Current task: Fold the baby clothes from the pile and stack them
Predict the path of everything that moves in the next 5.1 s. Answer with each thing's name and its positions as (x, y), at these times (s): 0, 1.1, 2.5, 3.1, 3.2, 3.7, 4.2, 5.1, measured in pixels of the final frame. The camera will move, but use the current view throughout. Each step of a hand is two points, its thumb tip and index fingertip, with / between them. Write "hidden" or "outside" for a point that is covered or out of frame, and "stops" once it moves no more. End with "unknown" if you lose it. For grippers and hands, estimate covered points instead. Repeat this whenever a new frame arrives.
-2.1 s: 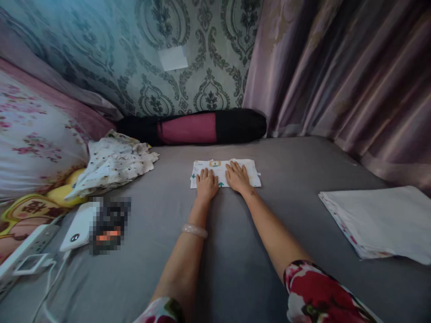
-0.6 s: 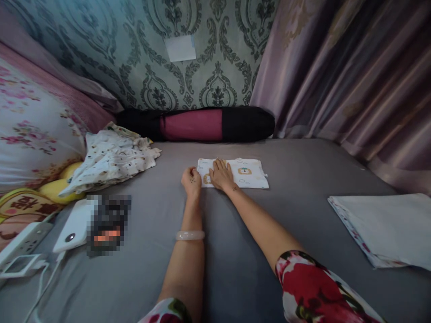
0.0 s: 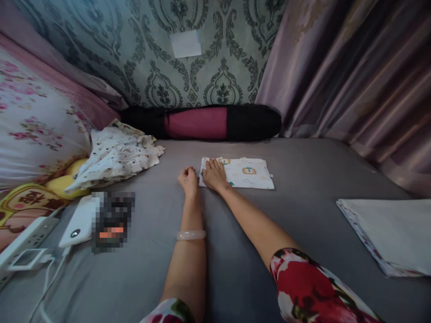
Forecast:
left hand: (190, 170)/(193, 167) (209, 167)/(212, 160) (223, 176)/(221, 169) (221, 175)/(220, 169) (221, 175)/(220, 169) (221, 175)/(218, 169) (224, 174)/(218, 166) (211, 162)/(214, 160)
right hand: (203, 169)/(206, 161) (213, 166)/(214, 159) (236, 169)/(238, 161) (245, 167)/(249, 160) (246, 167)/(249, 160) (254, 166)/(258, 161) (253, 167)/(256, 159) (254, 162)/(250, 161)

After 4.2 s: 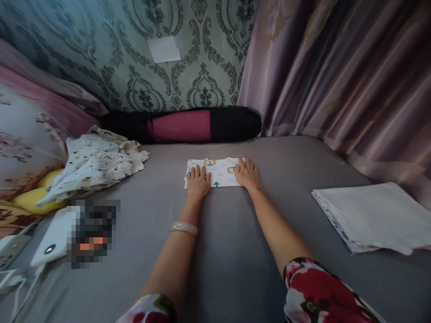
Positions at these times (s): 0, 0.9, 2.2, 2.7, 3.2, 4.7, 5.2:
white lion-print baby garment: (220, 172) (220, 173) (226, 172) (225, 211) (223, 222) (222, 211) (224, 213)
left hand: (209, 175)/(204, 167) (197, 163)/(200, 162) (189, 159)/(193, 156) (189, 197)/(195, 194) (185, 221)/(192, 218) (208, 192)/(202, 185) (201, 191)/(194, 184)
right hand: (237, 165)/(240, 158) (238, 161)/(235, 160) (253, 155)/(247, 153) (256, 196)/(250, 194) (253, 220)/(248, 215) (233, 192)/(235, 183) (244, 189)/(249, 181)

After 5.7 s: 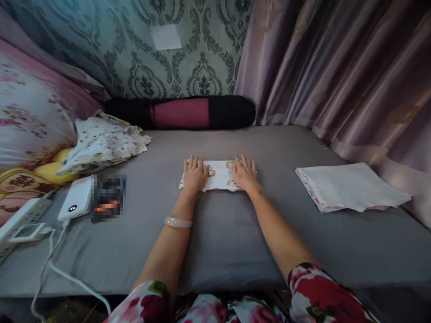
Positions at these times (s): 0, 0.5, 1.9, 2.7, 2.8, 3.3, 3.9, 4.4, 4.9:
left hand: (207, 167)/(201, 161) (208, 170)/(201, 164) (206, 176)/(206, 172) (182, 176)/(182, 170) (181, 176)/(182, 171) (180, 176)/(182, 170) (177, 173)/(178, 168) (200, 179)/(202, 173) (199, 179)/(201, 172)
right hand: (233, 166)/(236, 158) (232, 169)/(234, 163) (217, 171)/(219, 164) (199, 170)/(202, 163) (195, 170)/(199, 162) (192, 172)/(196, 164) (183, 173)/(186, 164) (205, 171)/(207, 162) (207, 172)/(209, 164)

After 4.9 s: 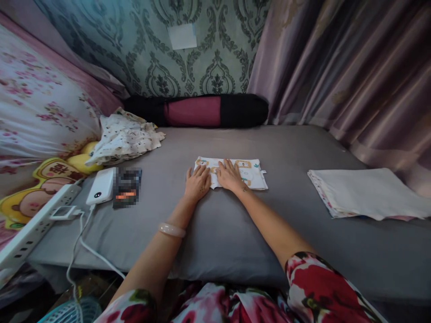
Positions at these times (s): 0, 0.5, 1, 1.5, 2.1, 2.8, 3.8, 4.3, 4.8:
white lion-print baby garment: (230, 173) (230, 173) (230, 173) (230, 173) (230, 173) (230, 173) (229, 174) (227, 173) (278, 161)
left hand: (209, 176)/(211, 169) (208, 176)/(211, 170) (208, 176)/(212, 170) (208, 176)/(212, 170) (209, 176)/(211, 170) (207, 175)/(206, 168) (202, 167)/(196, 169) (209, 159)/(202, 161) (252, 157)/(247, 157)
right hand: (217, 169)/(219, 162) (230, 170)/(233, 163) (237, 169)/(238, 163) unknown

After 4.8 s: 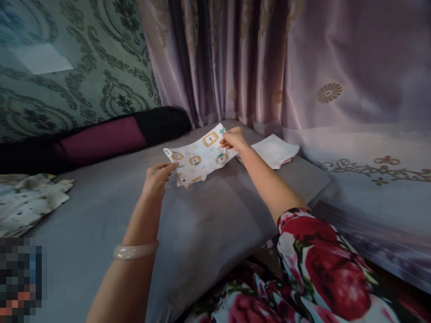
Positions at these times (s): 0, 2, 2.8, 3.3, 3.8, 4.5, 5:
white lion-print baby garment: (201, 158) (265, 154) stops
left hand: (179, 164)/(176, 166) (255, 157)/(251, 162) (246, 154)/(246, 160) (242, 164)/(240, 164) (190, 190)/(187, 189) (159, 211)/(158, 210) (158, 212)/(157, 211)
right hand: (218, 134)/(221, 138) (284, 136)/(285, 137) (283, 136)/(283, 137) (283, 142)/(282, 144) (269, 139)/(269, 139) (252, 151)/(252, 150) (246, 155)/(247, 152)

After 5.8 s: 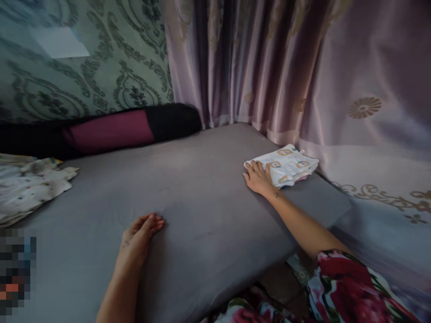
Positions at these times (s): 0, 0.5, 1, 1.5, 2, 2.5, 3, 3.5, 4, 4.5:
cream dotted baby garment: (30, 187) (30, 187) (30, 187) (30, 187) (9, 191) (15, 186) (93, 178) (146, 171) (164, 179) (175, 181)
left hand: (158, 215)/(156, 215) (158, 208)/(159, 213) (150, 210)/(151, 213) outside outside outside (30, 169)/(23, 166) (113, 154)/(110, 156) (133, 159)/(137, 164) (131, 168)/(138, 172)
right hand: (246, 173)/(247, 164) (217, 178)/(216, 168) (167, 191)/(167, 184) (164, 193)/(165, 185) (164, 193)/(165, 185) (164, 193)/(164, 185) (164, 193)/(163, 186) (162, 195)/(148, 190) (171, 183)/(166, 183) (187, 170)/(189, 169)

